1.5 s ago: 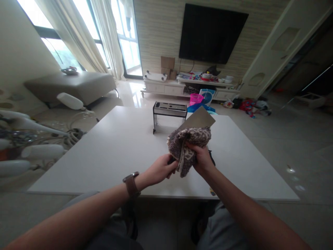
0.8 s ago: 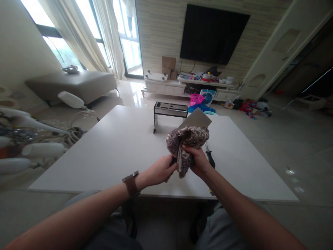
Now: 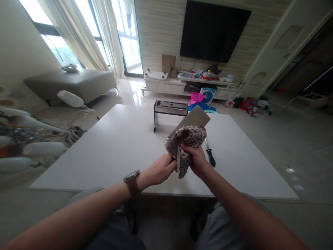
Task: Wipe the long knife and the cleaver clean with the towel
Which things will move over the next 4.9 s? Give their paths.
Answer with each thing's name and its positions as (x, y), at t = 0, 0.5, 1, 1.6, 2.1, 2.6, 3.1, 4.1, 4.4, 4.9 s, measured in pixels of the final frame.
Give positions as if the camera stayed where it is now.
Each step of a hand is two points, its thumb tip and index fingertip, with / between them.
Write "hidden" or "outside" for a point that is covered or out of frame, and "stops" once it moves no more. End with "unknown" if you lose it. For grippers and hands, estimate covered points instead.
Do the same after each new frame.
steel cleaver with black handle: (190, 121) (187, 123) (193, 122) (179, 143) (176, 148) (178, 145) (177, 147) stops
purple-brown patterned towel: (184, 144) (191, 143) (185, 144) (205, 138) (199, 142) (204, 138) (202, 139) (200, 142) stops
left hand: (179, 160)/(174, 169) (175, 157)/(170, 163) (180, 159)/(173, 166) (167, 163)/(158, 167) (163, 164)/(155, 166) stops
right hand: (182, 145)/(183, 138) (186, 145)/(191, 137) (181, 145)/(184, 139) (203, 138)/(202, 134) (198, 145)/(196, 138) (203, 139)/(202, 134) (201, 140)/(198, 135) (198, 143)/(197, 138) stops

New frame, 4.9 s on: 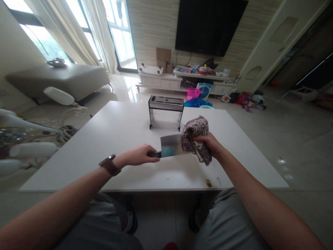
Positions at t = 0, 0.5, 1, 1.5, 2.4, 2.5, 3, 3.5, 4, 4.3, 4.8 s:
steel cleaver with black handle: (173, 145) (174, 142) (174, 140) (173, 141) (175, 136) (175, 136) (177, 123) (183, 133) (177, 127) (176, 128) (179, 131)
purple-brown patterned towel: (196, 137) (198, 133) (199, 132) (199, 132) (202, 128) (204, 127) (192, 132) (208, 127) (201, 129) (190, 135) (203, 129)
left hand: (161, 160)/(151, 162) (161, 157)/(151, 159) (161, 157)/(151, 158) (161, 156)/(150, 157) (162, 154)/(151, 156) (162, 154)/(150, 156) (174, 150)/(164, 156) (176, 155)/(167, 160) (172, 149)/(163, 157) (178, 155)/(170, 161) (174, 153)/(165, 161)
right hand: (193, 139)/(192, 133) (195, 134)/(197, 128) (197, 132)/(197, 127) (195, 133)/(198, 127) (201, 129)/(203, 123) (203, 127)/(205, 122) (192, 128)/(191, 126) (208, 123)/(208, 121) (203, 125)/(200, 123) (190, 131)/(190, 129) (203, 125)/(201, 125)

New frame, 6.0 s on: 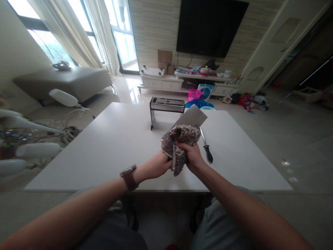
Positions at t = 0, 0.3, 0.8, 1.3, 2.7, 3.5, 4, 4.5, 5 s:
steel cleaver with black handle: (187, 120) (185, 121) (188, 122) (180, 140) (173, 143) (174, 142) (174, 144) stops
purple-brown patterned towel: (179, 144) (183, 144) (180, 144) hidden (198, 136) (198, 137) (196, 138) stops
left hand: (176, 161)/(174, 167) (174, 157)/(171, 161) (175, 159)/(173, 161) (170, 163)/(162, 165) (160, 157)/(156, 157) (161, 155)/(158, 156) (160, 156)/(158, 155) stops

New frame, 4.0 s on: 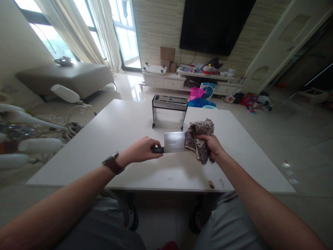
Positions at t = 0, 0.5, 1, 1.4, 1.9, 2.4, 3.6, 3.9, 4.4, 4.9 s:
steel cleaver with black handle: (176, 142) (176, 143) (174, 143) (175, 144) (174, 144) (173, 146) (173, 142) (175, 150) (186, 183) (180, 163)
purple-brown patterned towel: (199, 138) (198, 139) (197, 139) (198, 139) (198, 139) (196, 141) (198, 138) (202, 136) (185, 157) (201, 154)
left hand: (162, 155)/(160, 154) (162, 155)/(160, 154) (161, 157)/(158, 155) (162, 158)/(159, 156) (162, 158)/(159, 156) (163, 158)/(159, 159) (157, 155)/(157, 153) (151, 156)/(153, 154) (158, 172)/(159, 172) (155, 161)/(158, 161)
right hand: (196, 136)/(197, 132) (195, 138)/(195, 134) (194, 138)/(195, 134) (195, 139)/(195, 134) (194, 138)/(194, 134) (192, 140)/(192, 137) (195, 138)/(195, 133) (202, 140)/(200, 131) (186, 165)/(180, 153) (206, 161)/(196, 149)

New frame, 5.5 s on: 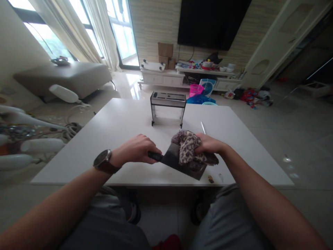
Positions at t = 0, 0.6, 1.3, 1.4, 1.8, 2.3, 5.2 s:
steel cleaver with black handle: (176, 159) (164, 108) (179, 125) (175, 128) (182, 121) (181, 112) (159, 124)
purple-brown patterned towel: (189, 149) (196, 128) (194, 128) (194, 128) (187, 130) (183, 128) (132, 117)
left hand: (155, 158)/(160, 158) (156, 130)/(152, 126) (172, 144)/(170, 141) (172, 144)/(169, 143) (171, 145)/(172, 138) (180, 151)/(178, 134) (131, 108)/(136, 109)
right hand: (194, 155)/(187, 147) (198, 124)/(195, 123) unknown

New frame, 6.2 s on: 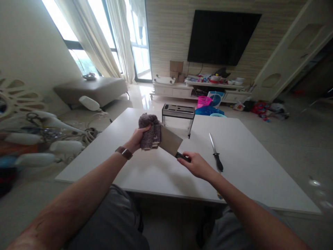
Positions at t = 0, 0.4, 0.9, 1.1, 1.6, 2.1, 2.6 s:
steel cleaver with black handle: (170, 141) (172, 144) (171, 141) (171, 140) (172, 141) (172, 143) (180, 141)
purple-brown patterned towel: (149, 131) (153, 137) (152, 134) (152, 133) (151, 130) (151, 131) (158, 137)
left hand: (153, 127)/(153, 126) (157, 134)/(156, 130) unknown
right hand: (178, 159)/(181, 164) (183, 159)/(188, 164) (182, 158)/(186, 162) (181, 158)/(185, 163) (181, 160)/(185, 165) (181, 163)/(184, 166) (193, 160)/(196, 160)

